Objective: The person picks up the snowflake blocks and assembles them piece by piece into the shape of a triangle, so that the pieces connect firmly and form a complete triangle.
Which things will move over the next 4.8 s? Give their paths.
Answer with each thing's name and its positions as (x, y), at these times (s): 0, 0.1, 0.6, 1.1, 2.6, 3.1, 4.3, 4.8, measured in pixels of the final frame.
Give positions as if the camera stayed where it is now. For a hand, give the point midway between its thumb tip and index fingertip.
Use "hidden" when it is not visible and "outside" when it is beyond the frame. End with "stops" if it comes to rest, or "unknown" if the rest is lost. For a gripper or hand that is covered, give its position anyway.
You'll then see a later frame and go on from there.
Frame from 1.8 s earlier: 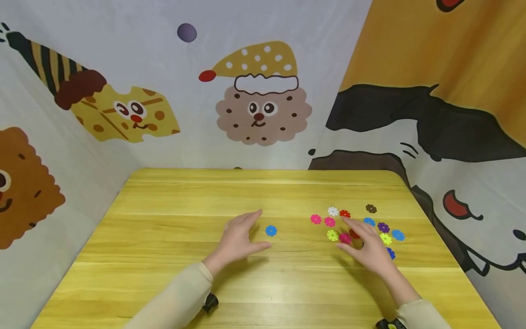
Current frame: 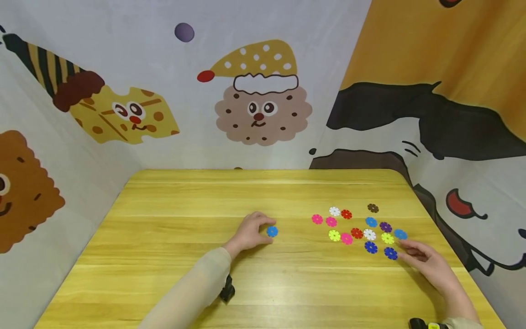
light blue snowflake block: (272, 231) (272, 231) (271, 233) (269, 233) (281, 227) (283, 231) (276, 226) (268, 224)
light blue snowflake block: (400, 235) (400, 235) (401, 235) (402, 236) (302, 229) (292, 229) (285, 224) (278, 224)
left hand: (276, 232) (276, 233) (276, 235) (274, 235) (284, 229) (288, 232) (286, 228) (281, 226)
right hand: (402, 249) (404, 246) (404, 235) (406, 238) (305, 227) (296, 228) (290, 225) (315, 224)

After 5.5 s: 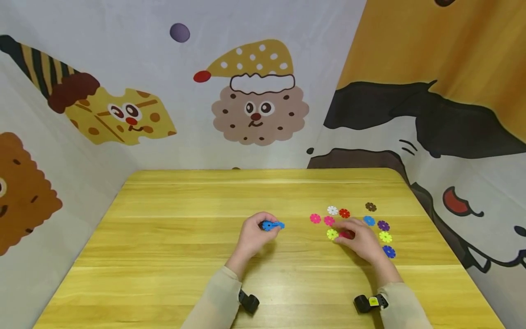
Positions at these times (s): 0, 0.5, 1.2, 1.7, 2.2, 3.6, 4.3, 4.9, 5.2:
yellow snowflake block: (332, 235) (332, 235) (333, 232) (307, 231) (294, 229) (296, 230) (292, 230) (288, 230) (287, 230)
left hand: (280, 228) (280, 228) (281, 228) (284, 230) (285, 231) (288, 230) stops
right hand: (335, 233) (335, 235) (335, 232) (310, 229) (297, 227) (296, 226) (294, 227) (305, 226) (327, 228)

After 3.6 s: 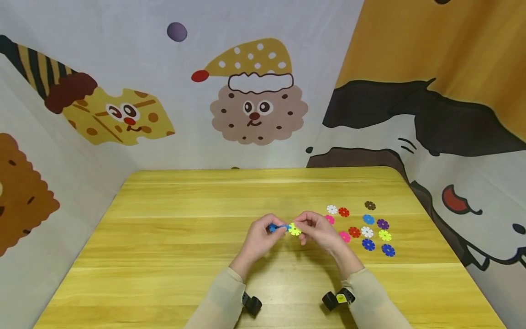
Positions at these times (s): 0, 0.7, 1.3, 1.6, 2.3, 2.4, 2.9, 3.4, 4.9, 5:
light blue snowflake block: (273, 228) (274, 229) (270, 230) (269, 230) (264, 228) (261, 227) (257, 226) (258, 227) (264, 228) (264, 228)
light blue snowflake block: (284, 227) (283, 228) (278, 229) (278, 229) (272, 228) (270, 226) (265, 226) (266, 227) (272, 227) (272, 228)
yellow snowflake block: (295, 229) (292, 229) (287, 229) (287, 229) (281, 229) (279, 228) (275, 227) (274, 228) (280, 228) (281, 228)
pink snowflake block: (345, 237) (345, 237) (345, 237) (345, 237) (345, 237) (345, 237) (344, 237) (345, 237) (292, 229) (293, 230)
right hand: (295, 226) (294, 226) (304, 225) (327, 228) (345, 236) (345, 236) (345, 236) (346, 238) (295, 232) (295, 232)

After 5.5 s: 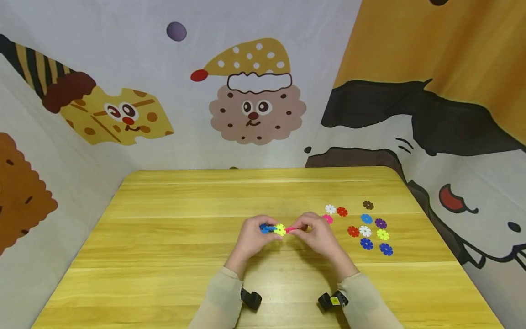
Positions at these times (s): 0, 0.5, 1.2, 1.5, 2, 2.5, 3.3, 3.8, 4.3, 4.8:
light blue snowflake block: (265, 228) (263, 228) (264, 220) (260, 220) (255, 222) (246, 222) (242, 222) (242, 222) (246, 222) (249, 224)
light blue snowflake block: (272, 228) (271, 227) (273, 221) (269, 220) (264, 222) (256, 223) (251, 223) (251, 223) (255, 223) (258, 224)
yellow snowflake block: (280, 229) (279, 228) (283, 223) (278, 222) (273, 224) (265, 225) (260, 225) (260, 225) (265, 225) (267, 226)
pink snowflake block: (290, 228) (288, 227) (293, 223) (288, 222) (283, 225) (275, 226) (271, 227) (271, 227) (275, 227) (278, 227)
red snowflake block: (353, 231) (353, 231) (353, 231) (353, 231) (353, 231) (353, 231) (353, 231) (352, 230) (343, 228) (304, 229)
left hand: (283, 232) (282, 231) (279, 224) (284, 222) (279, 224) (270, 226) (266, 226) (266, 226) (270, 226) (272, 225)
right hand: (292, 233) (290, 231) (295, 226) (292, 224) (305, 224) (341, 224) (354, 230) (352, 231) (343, 228) (306, 227)

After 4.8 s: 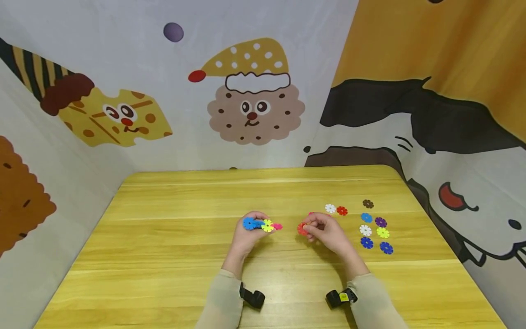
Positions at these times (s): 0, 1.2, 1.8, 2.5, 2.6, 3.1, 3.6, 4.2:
light blue snowflake block: (249, 224) (251, 225) (249, 218) (266, 194) (264, 194) (273, 191) stops
light blue snowflake block: (258, 224) (260, 226) (258, 220) (270, 201) stops
yellow snowflake block: (267, 226) (269, 227) (267, 223) (274, 207) (273, 208) stops
pink snowflake block: (278, 227) (279, 228) (276, 226) (279, 215) (277, 215) (273, 214) (271, 214) (269, 213)
red snowflake block: (303, 228) (287, 231) (284, 230) (283, 224) (280, 223) (273, 222) (270, 222) (268, 221)
right hand: (306, 227) (287, 228) (285, 227) (288, 222) (286, 221) (288, 218) (313, 215) (314, 215)

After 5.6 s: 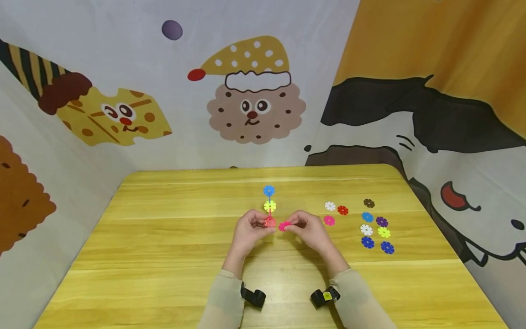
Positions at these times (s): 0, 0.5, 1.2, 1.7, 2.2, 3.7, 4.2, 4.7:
pink snowflake block: (330, 220) (330, 220) (330, 220) (330, 220) (330, 220) (322, 224) (297, 224) (292, 223)
right hand: (287, 227) (284, 224) (285, 222) (318, 217) (330, 218) (323, 224) (299, 223) (294, 221)

